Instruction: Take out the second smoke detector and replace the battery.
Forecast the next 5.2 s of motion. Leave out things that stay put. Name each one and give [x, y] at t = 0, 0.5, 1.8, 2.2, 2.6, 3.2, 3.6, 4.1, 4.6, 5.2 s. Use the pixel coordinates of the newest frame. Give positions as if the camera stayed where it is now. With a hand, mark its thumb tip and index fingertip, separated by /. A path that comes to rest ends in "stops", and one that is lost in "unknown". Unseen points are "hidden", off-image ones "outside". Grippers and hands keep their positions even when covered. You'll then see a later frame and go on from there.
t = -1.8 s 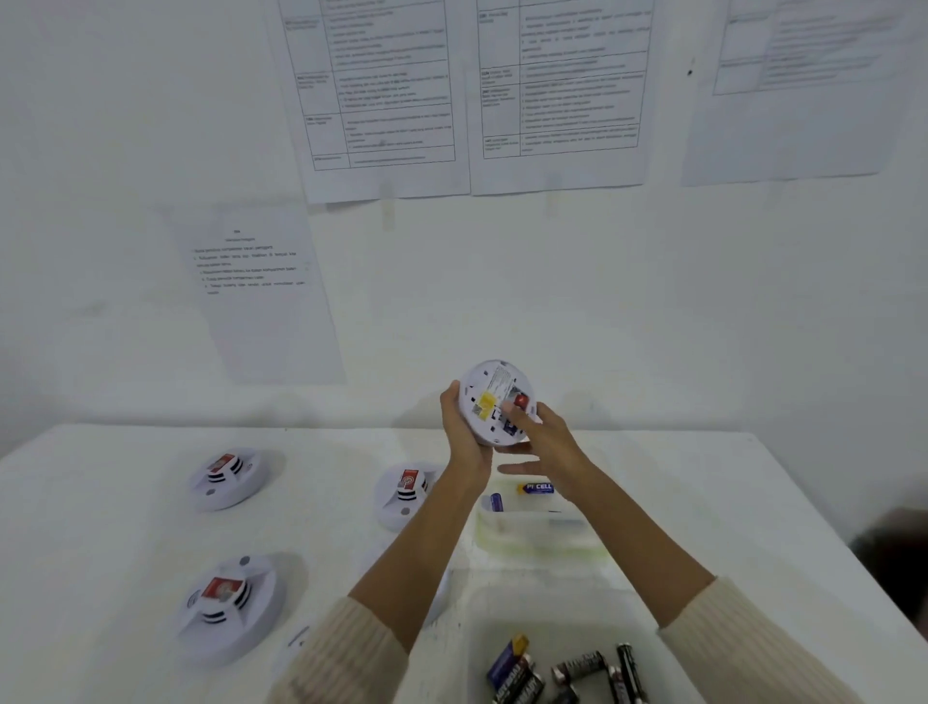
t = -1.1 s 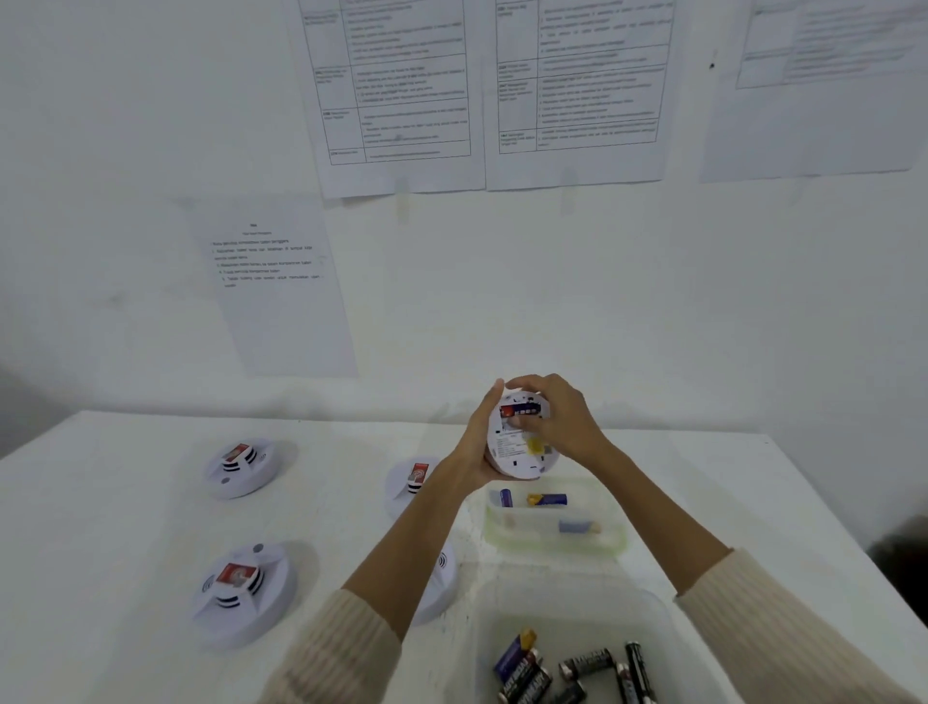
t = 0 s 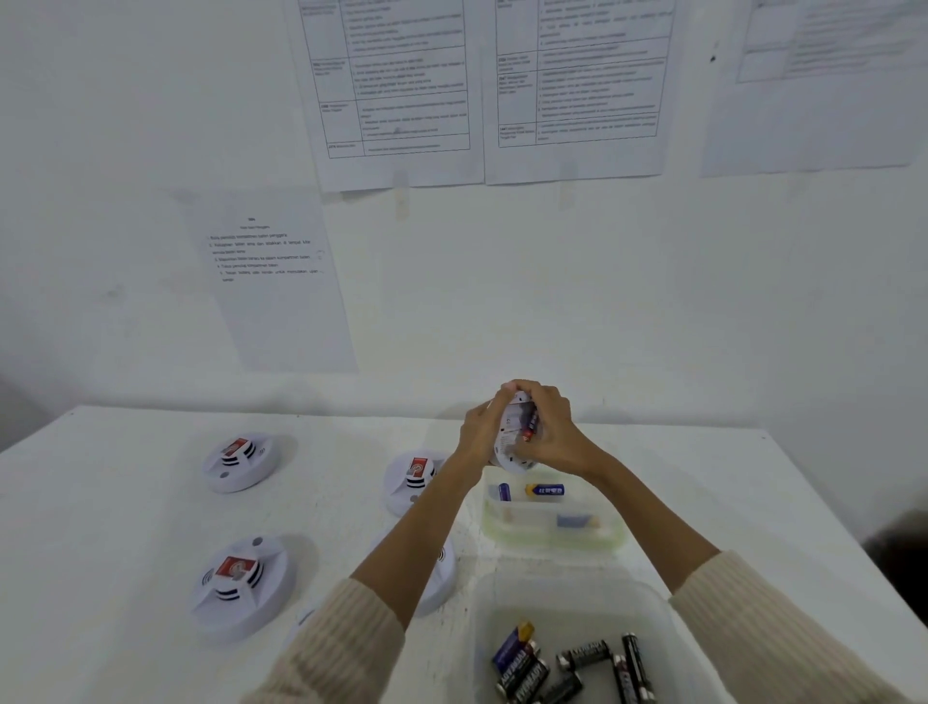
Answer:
white round smoke detector: [515, 431] [500, 421] [473, 559] [472, 545] [473, 542] [485, 529] [508, 543] [511, 538] [507, 541] [496, 548]
red and black battery: [531, 424] [559, 491] stops
blue and yellow battery: [512, 646] [512, 646] [512, 646] [516, 646] [521, 627] [527, 554] [533, 533] [507, 528] [496, 523] [485, 530]
left hand: [515, 385]/[526, 409] [489, 371]/[506, 395] [445, 506]/[490, 500] [434, 495]/[485, 495] [433, 491]/[487, 496] [440, 485]/[499, 487] [464, 494]/[523, 511] [473, 491]/[526, 511] [472, 486]/[508, 497] [467, 496]/[510, 519]
right hand: [507, 448]/[506, 390] [516, 447]/[519, 382] [531, 651]/[509, 606] [536, 656]/[520, 627] [536, 644]/[507, 621] [540, 566]/[536, 533] [548, 520]/[551, 494] [533, 502]/[536, 516] [520, 521]/[518, 494] [504, 520]/[511, 498]

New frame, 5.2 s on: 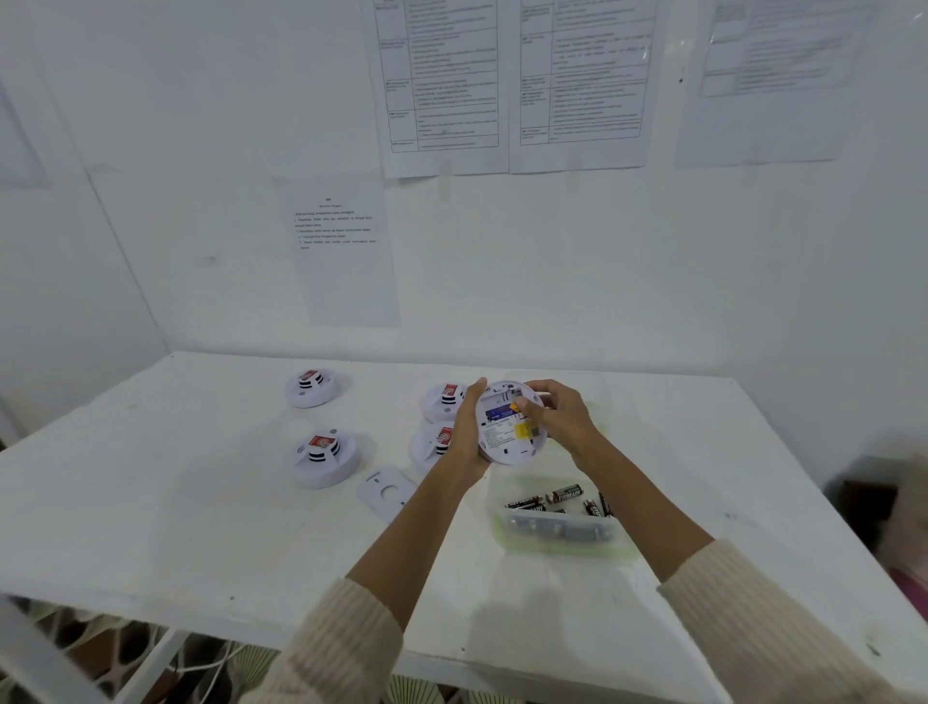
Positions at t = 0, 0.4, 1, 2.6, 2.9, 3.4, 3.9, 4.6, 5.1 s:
white round smoke detector: [509, 422] [481, 415] [488, 416] [489, 422] [494, 415] [507, 418] [510, 423] [336, 464] [291, 467]
white detector back plate: [387, 492] [387, 492] [387, 492] [387, 492] [387, 492] [387, 492] [387, 492] [387, 492] [367, 485]
blue and yellow battery: [502, 411] [474, 404] [480, 406] hidden [495, 398] [508, 403] [502, 409] [326, 454] [282, 457]
black battery: hidden hidden hidden hidden [487, 389] [500, 392] [502, 398] [319, 444] [278, 448]
left hand: [490, 390]/[519, 403] [456, 378]/[478, 390] [457, 384]/[488, 395] [462, 387]/[485, 397] [463, 382]/[497, 390] [479, 381]/[503, 394] [486, 385]/[516, 397] [297, 441]/[338, 437] [261, 439]/[298, 440]
right hand: [515, 398]/[521, 390] [546, 429]/[542, 428] [531, 493]/[510, 497] [479, 403]/[460, 398] [467, 398]/[503, 353] [481, 400]/[511, 378] [487, 403]/[512, 386] [404, 442]/[401, 431] [359, 503]/[370, 470]

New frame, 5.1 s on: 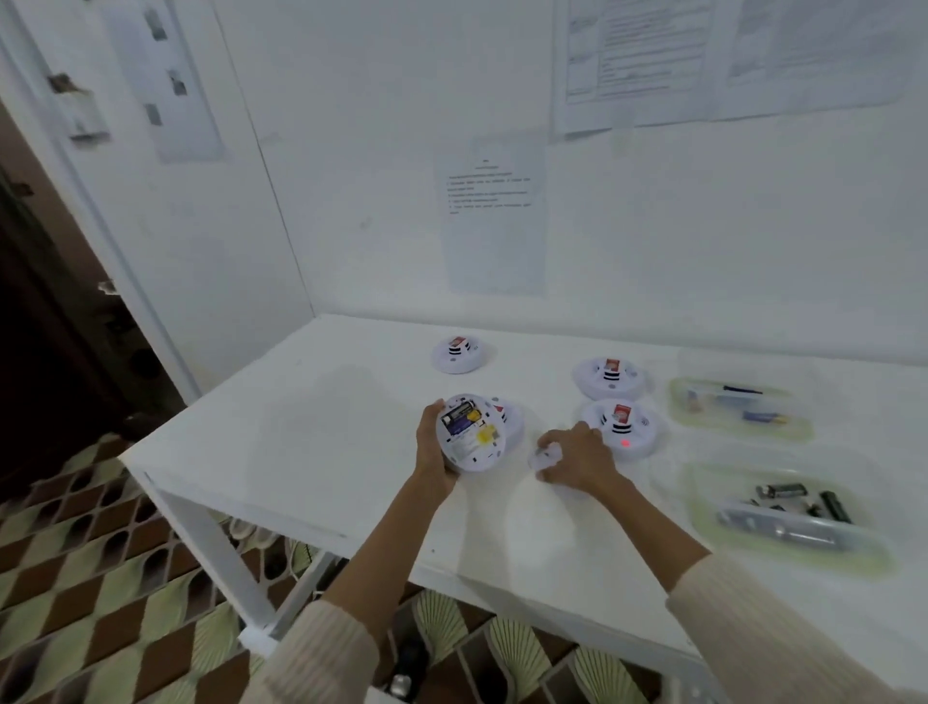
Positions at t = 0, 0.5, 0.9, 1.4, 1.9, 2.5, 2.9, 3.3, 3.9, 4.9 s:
white round smoke detector: [471, 433] [483, 421] [488, 387] [484, 386] [482, 385] [489, 380] [487, 374] [495, 378] [501, 369] [418, 364]
white detector back plate: [548, 457] [531, 406] [492, 380] [486, 378] [485, 378] [495, 372] [492, 366] [496, 365] hidden hidden
left hand: [442, 403]/[478, 406] [447, 391]/[491, 390] [458, 361]/[487, 349] [456, 364]/[491, 354] [455, 366]/[490, 357] [463, 365]/[491, 353] [460, 360]/[491, 347] [466, 367]/[498, 364] [482, 360]/[498, 370] [407, 347]/[427, 350]
right hand: [533, 474]/[538, 442] [508, 423]/[521, 381] [475, 399]/[483, 355] [470, 395]/[476, 361] [478, 403]/[474, 370] [477, 386]/[508, 338] [500, 372]/[493, 358] [521, 385]/[505, 359] [517, 351]/[518, 347] [427, 357]/[432, 335]

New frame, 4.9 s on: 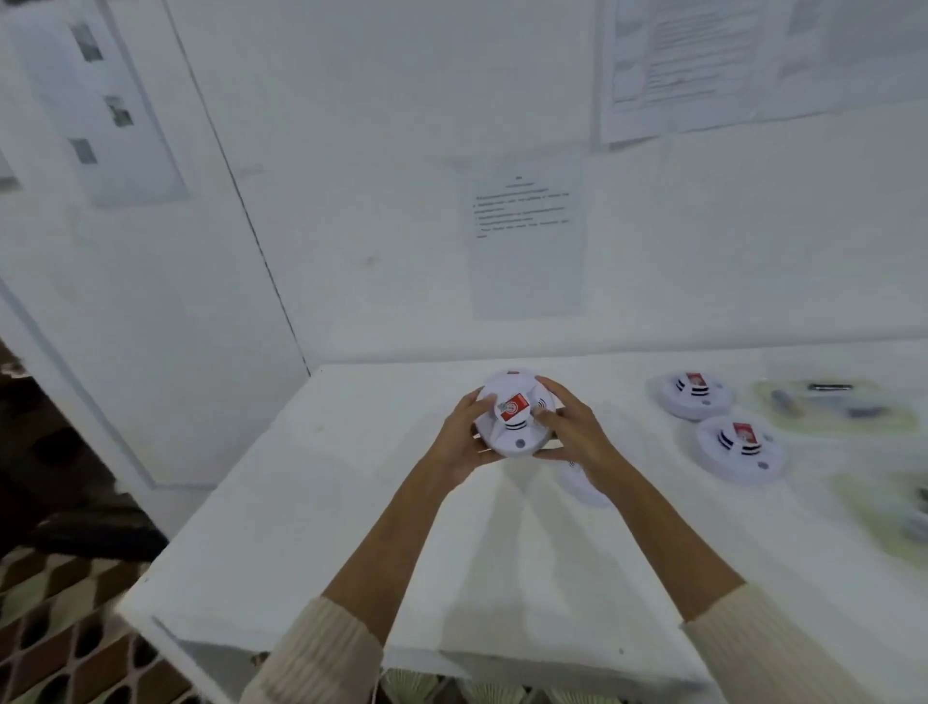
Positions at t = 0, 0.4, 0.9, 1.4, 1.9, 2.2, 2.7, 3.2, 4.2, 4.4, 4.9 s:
white round smoke detector: [513, 414] [531, 425] [530, 435] [521, 433] [514, 427] [513, 427] [510, 438] stops
left hand: [500, 395]/[508, 394] [523, 405]/[523, 388] [528, 421]/[519, 392] [521, 418]/[512, 388] [515, 412]/[505, 383] [513, 412]/[503, 385] [510, 423]/[502, 400] stops
right hand: [530, 404]/[527, 378] [531, 443]/[543, 379] [527, 464]/[538, 387] [528, 464]/[529, 395] [513, 454]/[527, 384] [511, 452]/[527, 381] [518, 426]/[518, 392] stops

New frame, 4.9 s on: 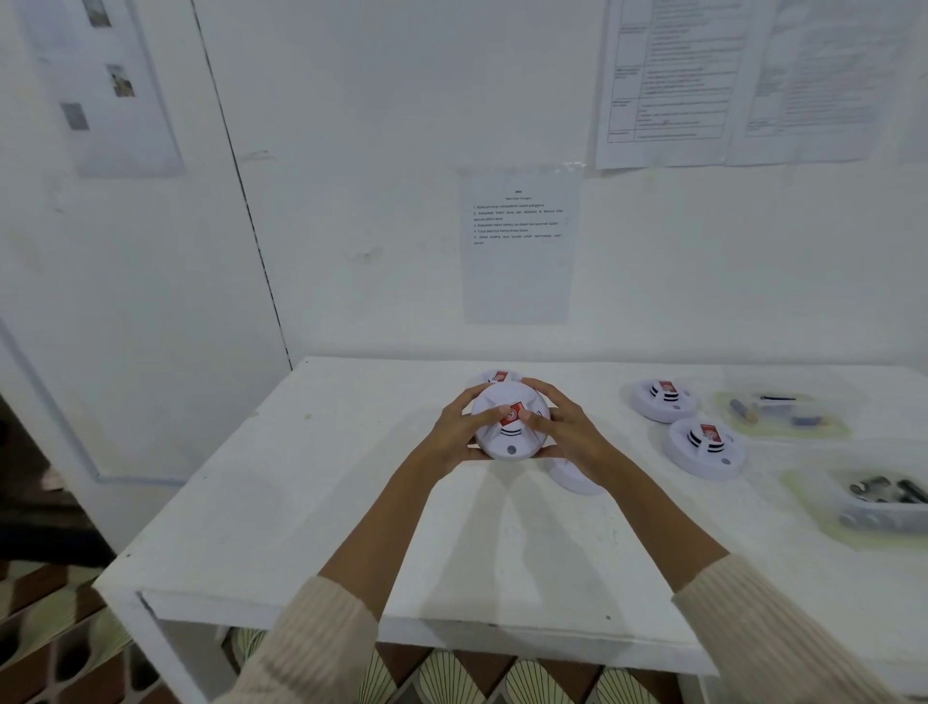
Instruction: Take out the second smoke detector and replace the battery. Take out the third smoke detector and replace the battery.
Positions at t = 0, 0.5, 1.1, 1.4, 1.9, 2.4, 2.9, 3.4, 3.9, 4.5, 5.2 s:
white round smoke detector: [510, 420] [509, 421] [508, 414] [497, 428] [497, 455] stops
white round smoke detector: [666, 399] [666, 399] [666, 399] [666, 399] [666, 399] [666, 399] [666, 399] [666, 399] [666, 399] [664, 398] [664, 373]
left hand: [508, 407]/[499, 387] [503, 407]/[497, 385] [508, 439]/[502, 384] [493, 474]/[490, 407] [499, 493]/[483, 437] [500, 486]/[489, 436] [498, 487]/[491, 439] [514, 426]/[501, 403] [622, 381]/[619, 361] [675, 415]/[649, 375] [685, 369]/[649, 349]
right hand: [518, 410]/[518, 381] [507, 434]/[514, 386] [518, 455]/[522, 386] [504, 470]/[510, 403] [503, 485]/[516, 427] [503, 481]/[516, 426] [501, 481]/[514, 430] [524, 461]/[531, 417] [646, 390]/[655, 358] [669, 407]/[666, 374] [685, 353]/[682, 342]

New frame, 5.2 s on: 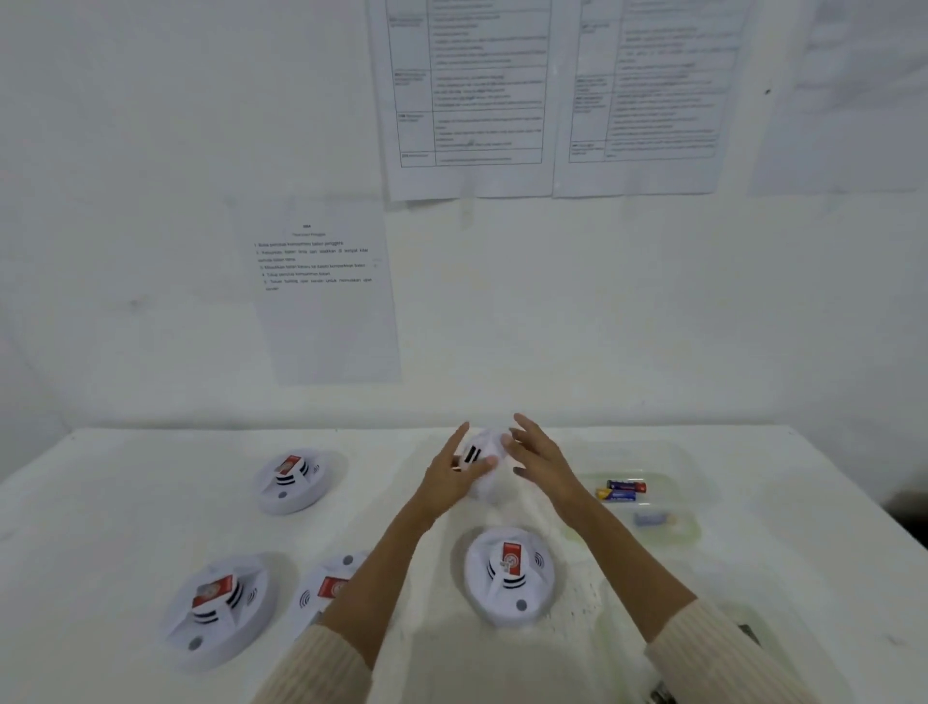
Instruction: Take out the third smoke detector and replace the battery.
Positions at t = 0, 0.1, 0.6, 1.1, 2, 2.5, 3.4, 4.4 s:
white round smoke detector: [480, 462] [483, 439] [504, 413] [512, 445] [403, 463] [407, 474] [574, 416] [591, 427]
white detector back plate: hidden [497, 439] [533, 410] [549, 443] [482, 461] [475, 494] [493, 496] [493, 496]
left hand: [501, 458]/[475, 424] [489, 426]/[485, 415] [469, 385]/[510, 378] [480, 415]/[523, 413] [361, 437]/[411, 430] [369, 451]/[413, 441] [537, 389]/[592, 391] [577, 393]/[601, 404]
right hand: [500, 438]/[511, 416] [499, 424]/[506, 399] [494, 416]/[512, 363] [503, 459]/[505, 395] [461, 471]/[482, 440] [457, 501]/[473, 455] [570, 432]/[580, 373] [587, 452]/[593, 386]

